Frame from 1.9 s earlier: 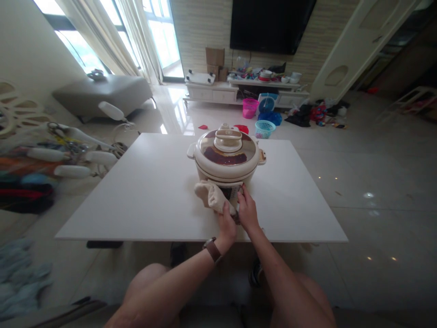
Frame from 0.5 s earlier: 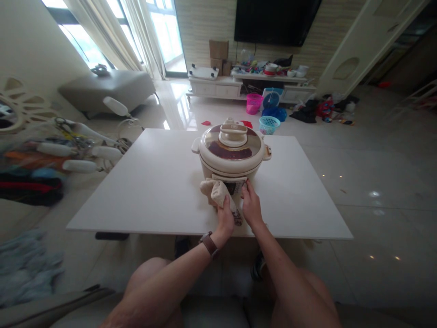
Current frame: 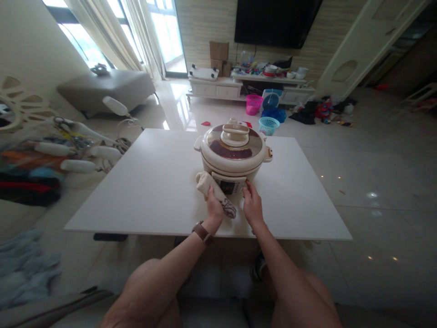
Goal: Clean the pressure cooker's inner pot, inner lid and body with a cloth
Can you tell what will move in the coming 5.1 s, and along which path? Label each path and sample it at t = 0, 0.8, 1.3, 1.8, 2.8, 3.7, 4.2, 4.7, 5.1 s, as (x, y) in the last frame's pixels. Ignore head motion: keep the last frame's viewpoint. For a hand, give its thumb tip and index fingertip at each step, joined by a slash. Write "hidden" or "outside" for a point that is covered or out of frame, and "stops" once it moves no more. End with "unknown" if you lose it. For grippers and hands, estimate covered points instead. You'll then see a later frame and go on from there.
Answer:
beige patterned cloth: (214, 193) (219, 195) (229, 202) (252, 195) (295, 183) (260, 172) (256, 140) (240, 168) (255, 152)
left hand: (209, 185)/(213, 180) (203, 174)/(212, 170) (219, 179)/(231, 183) (195, 169)/(200, 170) (191, 159)/(193, 156) (196, 157)/(190, 159) (196, 158)/(191, 160) (195, 169)/(193, 161) (194, 171)/(193, 161)
right hand: (245, 187)/(243, 181) (242, 187)/(228, 191) (239, 203)/(237, 194) unknown

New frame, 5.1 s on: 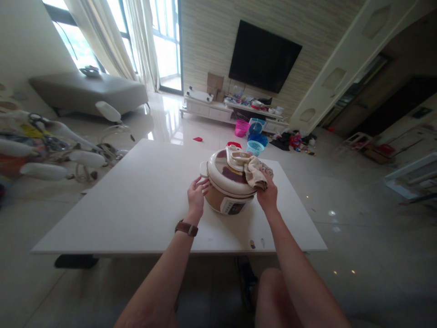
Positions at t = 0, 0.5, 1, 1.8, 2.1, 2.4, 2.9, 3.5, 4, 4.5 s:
beige patterned cloth: (257, 173) (262, 196) (263, 194) (260, 199) (259, 200) (258, 200) (258, 200) (256, 202) (246, 211) (253, 206)
left hand: (205, 186)/(202, 177) (212, 192)/(208, 179) (214, 191)/(209, 179) (217, 191)/(211, 179) (214, 193)/(211, 179) stops
right hand: (257, 184)/(258, 171) (255, 200)/(257, 196) (255, 196)/(253, 197) (255, 197)/(253, 198) (254, 199)/(252, 199) (253, 199)/(251, 199) (253, 199)/(251, 199) (252, 201)/(250, 202) (241, 212)/(240, 212) (249, 204)/(248, 203)

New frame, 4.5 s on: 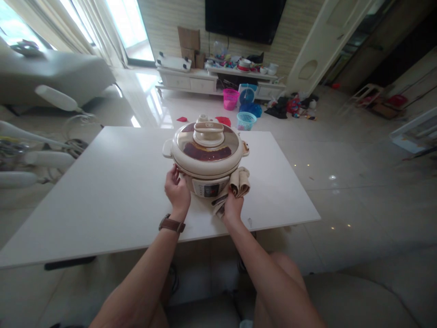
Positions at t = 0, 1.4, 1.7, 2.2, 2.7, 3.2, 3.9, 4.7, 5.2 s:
beige patterned cloth: (236, 187) (240, 182) (240, 182) (240, 182) (240, 181) (240, 178) (240, 182) stops

